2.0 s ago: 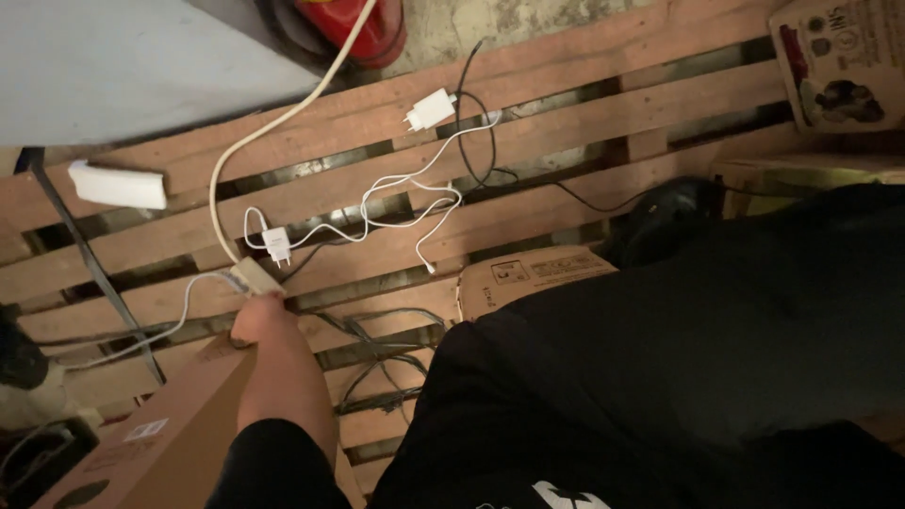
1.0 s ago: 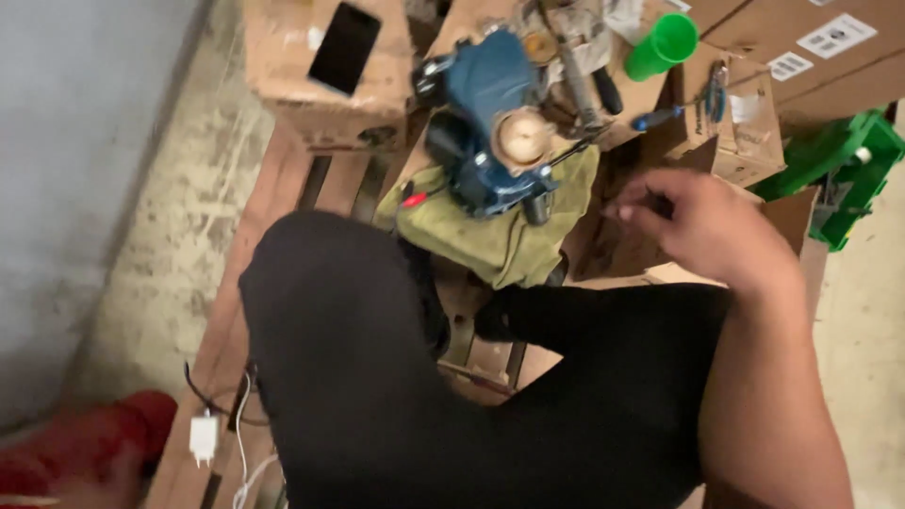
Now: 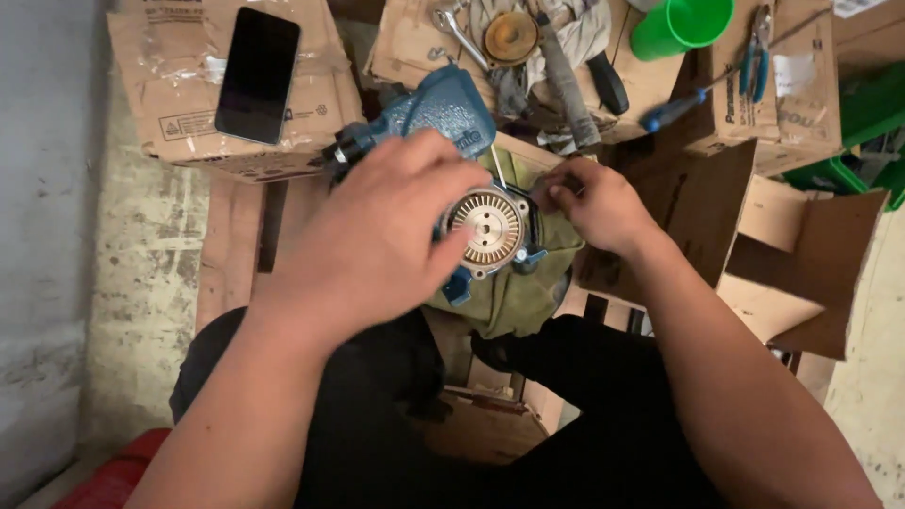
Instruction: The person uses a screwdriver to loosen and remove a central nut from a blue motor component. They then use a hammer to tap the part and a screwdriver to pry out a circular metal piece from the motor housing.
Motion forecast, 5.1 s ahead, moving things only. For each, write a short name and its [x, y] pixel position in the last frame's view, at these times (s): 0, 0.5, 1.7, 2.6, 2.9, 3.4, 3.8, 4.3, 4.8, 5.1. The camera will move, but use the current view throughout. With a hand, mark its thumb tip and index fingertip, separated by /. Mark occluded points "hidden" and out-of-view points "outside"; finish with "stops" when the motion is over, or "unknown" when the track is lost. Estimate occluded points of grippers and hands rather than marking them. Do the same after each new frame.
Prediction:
long black-handled screwdriver: [511, 209] [511, 209] [511, 209] [519, 228] [521, 228] [612, 189] [647, 370] [604, 348] [581, 349] [560, 350]
left hand: [475, 239]/[487, 186] [501, 257]/[490, 201] [498, 265]/[508, 194] [489, 276]/[504, 202] [482, 274]/[498, 200] [482, 269]/[498, 192] [481, 267]/[496, 203] [475, 268]/[500, 189] [485, 265]/[500, 193] [488, 262]/[495, 183]
right hand: [555, 189]/[551, 187] [554, 198]/[541, 194] [540, 202]/[550, 191] [518, 251]/[516, 216] [530, 243]/[526, 216] [656, 256]/[658, 218] [684, 426]/[682, 365] [630, 395]/[635, 358] [593, 407]/[598, 354] [570, 407]/[575, 356]

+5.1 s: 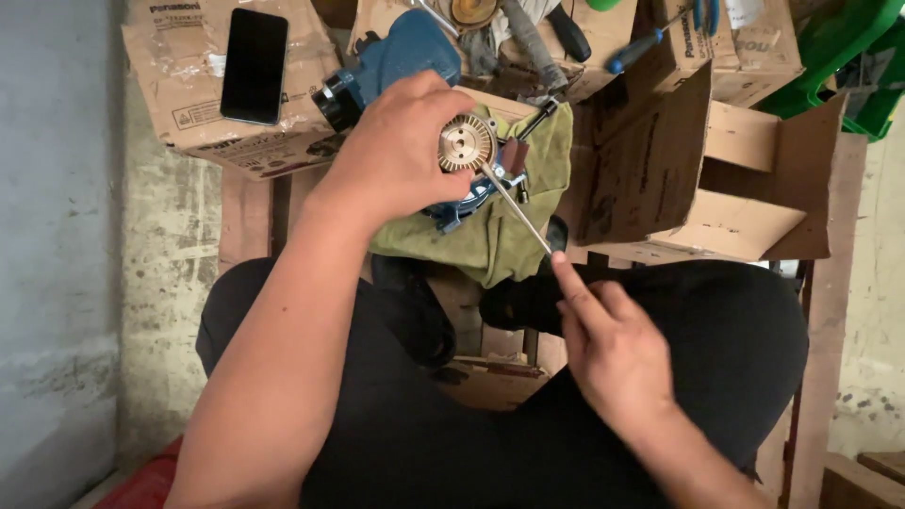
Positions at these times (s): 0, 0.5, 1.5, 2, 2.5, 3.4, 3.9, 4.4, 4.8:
brass impeller wheel: [464, 143] [465, 148] [458, 132] [462, 91] [476, 111] [594, 62] [603, 82] [524, 120] [458, 153]
long black-handled screwdriver: [552, 256] [591, 262] [583, 210] [686, 34] outside outside outside outside [452, 47]
left hand: [473, 174]/[470, 104] [472, 177]/[478, 114] [455, 158]/[484, 91] [447, 101]/[484, 46] [474, 88]/[486, 86] [446, 154]/[462, 169] [467, 151]/[447, 169] [428, 131]/[440, 116] [464, 174]/[475, 113]
right hand: [568, 309]/[564, 255] [594, 290]/[581, 232] [612, 244]/[601, 196] [603, 139]/[639, 141] [492, 122]/[527, 101] [617, 72]/[654, 49] [630, 80]/[658, 60] [544, 125]/[571, 109] [477, 156]/[488, 146]

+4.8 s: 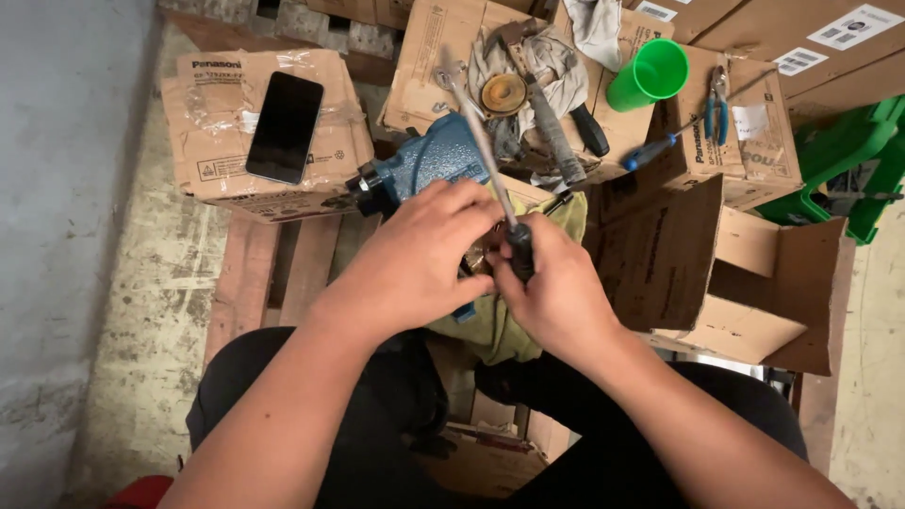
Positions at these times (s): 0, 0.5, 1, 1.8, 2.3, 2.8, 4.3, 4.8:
long black-handled screwdriver: [512, 222] [552, 205] [541, 200] [542, 204] [542, 201] [544, 203] [541, 199] [534, 193]
left hand: [486, 280]/[502, 222] [485, 277]/[497, 226] [483, 278]/[499, 232] [485, 277]/[498, 240] [487, 276]/[490, 243] [489, 278]/[483, 243] [484, 262]/[468, 257] [483, 256]/[475, 253]
right hand: [499, 259]/[511, 252] [517, 247]/[541, 243] [505, 244]/[538, 246] [504, 238]/[531, 249] [503, 234]/[530, 250] [502, 237]/[529, 248] [497, 250]/[520, 238] [493, 250]/[510, 233]

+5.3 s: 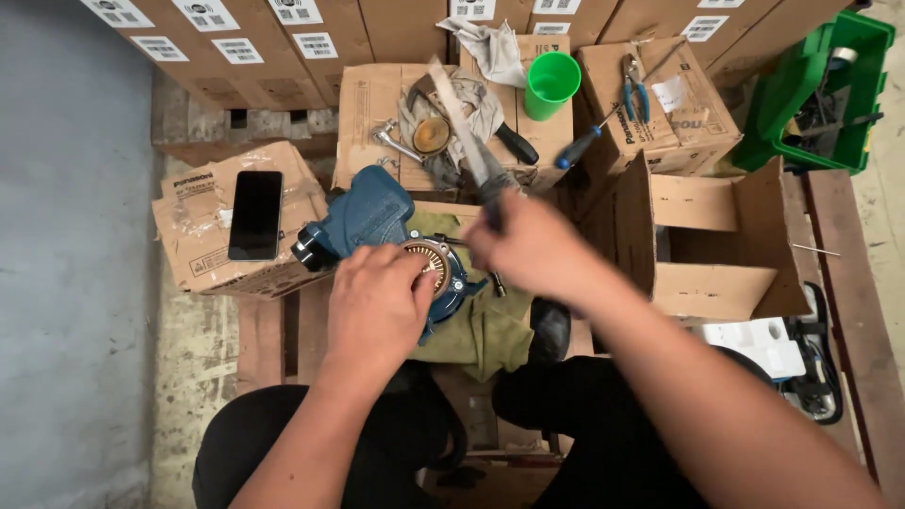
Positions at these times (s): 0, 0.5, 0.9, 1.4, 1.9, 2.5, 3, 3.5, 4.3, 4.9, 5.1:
long black-handled screwdriver: [484, 181] [551, 156] [528, 154] [491, 207] [486, 231] [488, 209] [546, 142] [513, 148] [567, 93] [556, 98] [512, 183]
black Y-shaped socket wrench: [481, 254] [481, 254] [481, 254] [481, 254] [481, 254] [477, 253] [500, 212] [422, 262] [387, 242] [401, 259] [399, 256]
left hand: [424, 278]/[426, 270] [412, 276]/[411, 299] [425, 236]/[426, 221] [423, 196]/[420, 191] [412, 204]/[412, 196] [405, 221]/[404, 211] [406, 244]/[413, 217] [432, 285]/[444, 252] [406, 226]/[423, 251] [434, 240]/[425, 281] [431, 233]/[432, 279]
right hand: [463, 240]/[481, 236] [547, 187]/[575, 202] [528, 176]/[535, 185] [503, 217]/[497, 204] [512, 240]/[512, 231] [504, 229]/[502, 221] [530, 182]/[527, 173] [463, 169]/[469, 186] [531, 101]/[519, 131] [529, 134]/[530, 133] [510, 214]/[518, 207]

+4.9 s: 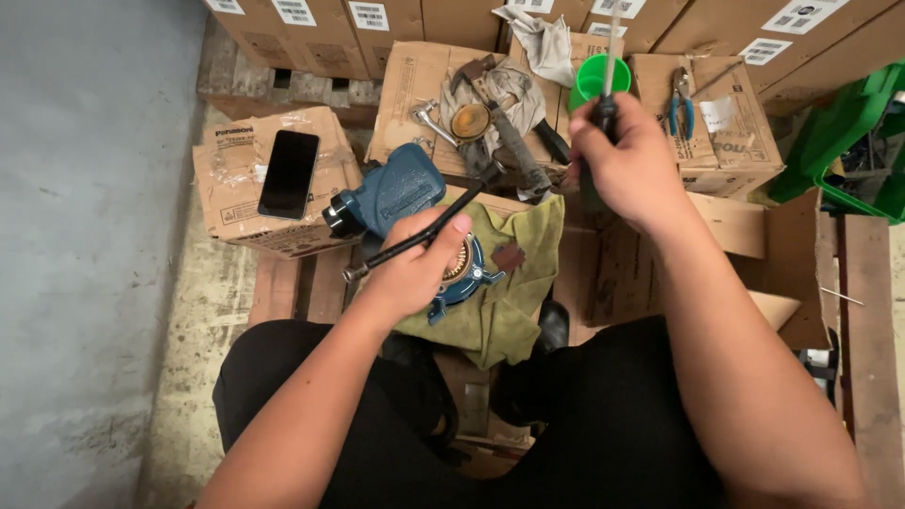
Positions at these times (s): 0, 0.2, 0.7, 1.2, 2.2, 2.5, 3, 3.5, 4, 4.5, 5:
long black-handled screwdriver: [607, 96] [546, 176] [492, 261] stops
black Y-shaped socket wrench: [428, 233] [426, 230] [428, 233] [432, 224] [433, 230] stops
claw hammer with taped handle: [506, 130] [506, 130] [506, 130] [502, 125] [546, 291] [532, 311] [517, 311] [522, 315] [532, 309] [524, 311] [519, 328]
right hand: [573, 129]/[574, 128] [539, 206]/[548, 202] [502, 216]/[508, 212] [515, 175]/[528, 140] [625, 417]/[617, 352] [605, 421]/[604, 357] [586, 413]/[585, 349] [593, 422]/[590, 360] [595, 420]/[594, 356] [594, 425]/[592, 359] [589, 427]/[592, 360]

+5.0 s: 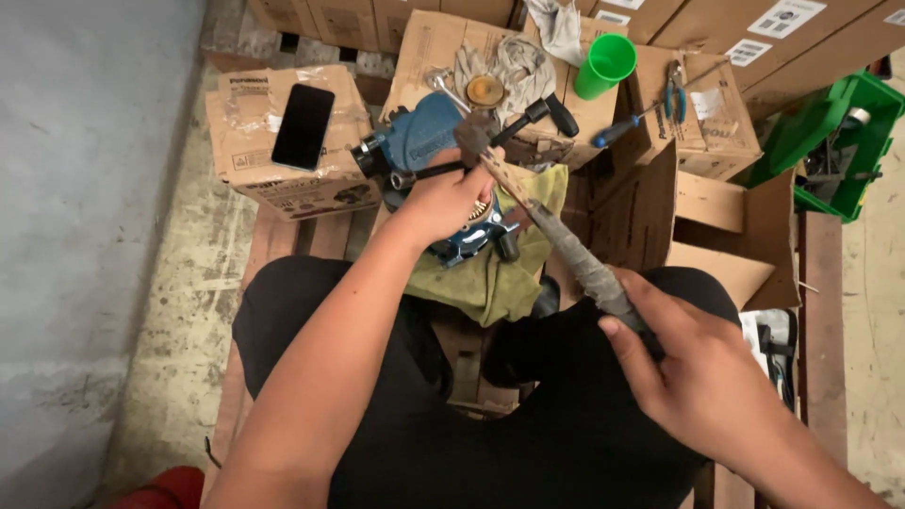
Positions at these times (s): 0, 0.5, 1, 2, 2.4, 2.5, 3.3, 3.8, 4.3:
black Y-shaped socket wrench: [470, 161] [463, 162] [467, 162] [459, 167] [465, 159] [448, 161] [459, 186] [445, 157] [380, 77]
claw hammer with taped handle: [556, 232] [559, 225] [554, 227] [544, 238] [616, 179] [655, 155] [694, 121] [624, 108] [508, 67]
left hand: [497, 151]/[477, 199] [494, 154]/[484, 205] [495, 147]/[483, 209] [490, 154]/[485, 204] [494, 148]/[488, 191] [479, 138]/[478, 177] [461, 203]/[447, 200] [451, 175]/[451, 158] [389, 96]/[356, 51]
right hand: [612, 327]/[616, 270] [611, 323]/[603, 280] [601, 328]/[594, 282] [591, 334]/[585, 291] [637, 305]/[628, 262] [642, 274]/[639, 238] [660, 224]/[653, 203] [637, 193]/[632, 163] [530, 107]/[530, 67]

